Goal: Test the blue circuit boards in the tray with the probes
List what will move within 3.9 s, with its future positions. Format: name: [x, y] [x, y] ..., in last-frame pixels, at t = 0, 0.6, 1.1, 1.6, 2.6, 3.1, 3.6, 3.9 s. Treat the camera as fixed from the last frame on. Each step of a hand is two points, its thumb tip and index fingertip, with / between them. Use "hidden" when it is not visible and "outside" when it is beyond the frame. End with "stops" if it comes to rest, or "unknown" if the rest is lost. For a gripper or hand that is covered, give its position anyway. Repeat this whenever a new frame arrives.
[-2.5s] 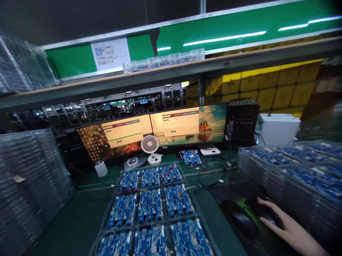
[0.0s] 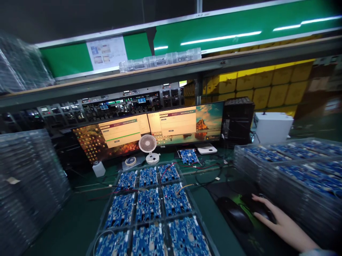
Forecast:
yellow-wired test probe cable: [186, 186] [186, 186] [186, 186] [187, 185] [187, 187] [187, 187] [188, 197] [198, 207]
red and black power lead: [167, 170] [167, 170] [167, 170] [167, 170] [167, 168] [173, 177] [183, 185] [188, 194]

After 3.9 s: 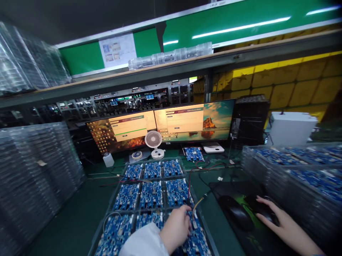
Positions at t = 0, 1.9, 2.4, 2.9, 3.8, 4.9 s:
black marker pen: hidden hidden [171, 181] [162, 185] [162, 185] [189, 197]
red and black power lead: [190, 188] [189, 216] stops
left hand: [186, 216]/[192, 210] [159, 211]/[158, 197] [159, 212]/[159, 201] [159, 212]/[160, 201] [159, 209]/[160, 201] [150, 200]/[154, 193]

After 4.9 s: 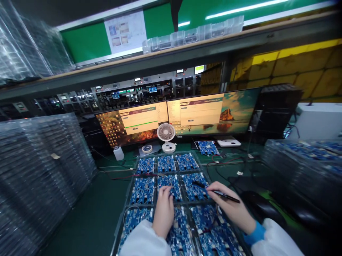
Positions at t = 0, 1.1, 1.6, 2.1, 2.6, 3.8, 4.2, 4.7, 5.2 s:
black marker pen: [218, 193] [231, 201] [233, 202] [233, 206] [233, 206] [224, 208] [224, 218] [218, 215] [217, 218]
red and black power lead: [135, 176] [135, 176] [137, 174] [136, 172] [135, 177] [134, 194] [132, 193] [137, 191] [136, 194]
left hand: [170, 195]/[172, 188] [165, 182]/[164, 178] [158, 177]/[156, 174] [158, 174]/[155, 171] [151, 178]/[154, 178] [152, 202]/[154, 210] [146, 199]/[148, 210] [158, 207]/[160, 213] [155, 206]/[156, 213]
right hand: [209, 192]/[208, 193] [226, 217]/[217, 204] [227, 216]/[218, 206] [228, 218]/[220, 210] [228, 218]/[220, 214] [219, 229]/[212, 219] [224, 239]/[221, 231] [218, 231]/[215, 229] [212, 229]/[213, 231]

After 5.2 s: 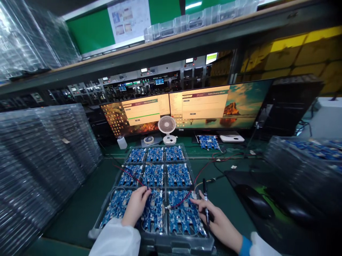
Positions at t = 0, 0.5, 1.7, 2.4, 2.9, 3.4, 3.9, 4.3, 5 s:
black marker pen: [206, 204] [205, 201] [202, 200] [179, 209] [161, 215] [160, 215] [160, 215] [188, 204] [220, 192]
red and black power lead: [135, 178] [134, 184] [131, 184] [127, 178] [123, 180] stops
left hand: [150, 189]/[151, 195] [152, 200]/[153, 206] [149, 204]/[150, 212] [138, 197]/[143, 195] [138, 187]/[138, 185] [137, 189]/[139, 188] [137, 189]/[135, 183] [139, 189]/[137, 184] [188, 193]/[191, 194]
right hand: [200, 213]/[201, 215] [200, 215]/[195, 209] [196, 213]/[192, 210] [191, 239]/[180, 237] [160, 247]/[159, 238] [160, 242]/[160, 237] [159, 248]/[159, 239] [186, 221]/[181, 221] [212, 194]/[209, 195]

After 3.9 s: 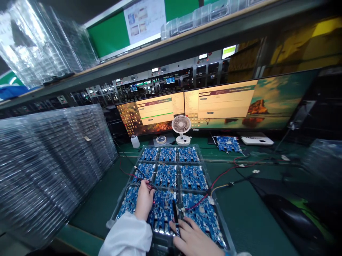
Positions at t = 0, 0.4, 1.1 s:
black marker pen: [176, 218] [207, 210] [246, 200]
left hand: [151, 189]/[149, 182] [154, 189]/[151, 183] [206, 198]/[209, 199]
right hand: [177, 252]/[175, 242] [206, 228]/[201, 227] [236, 202]/[232, 203]

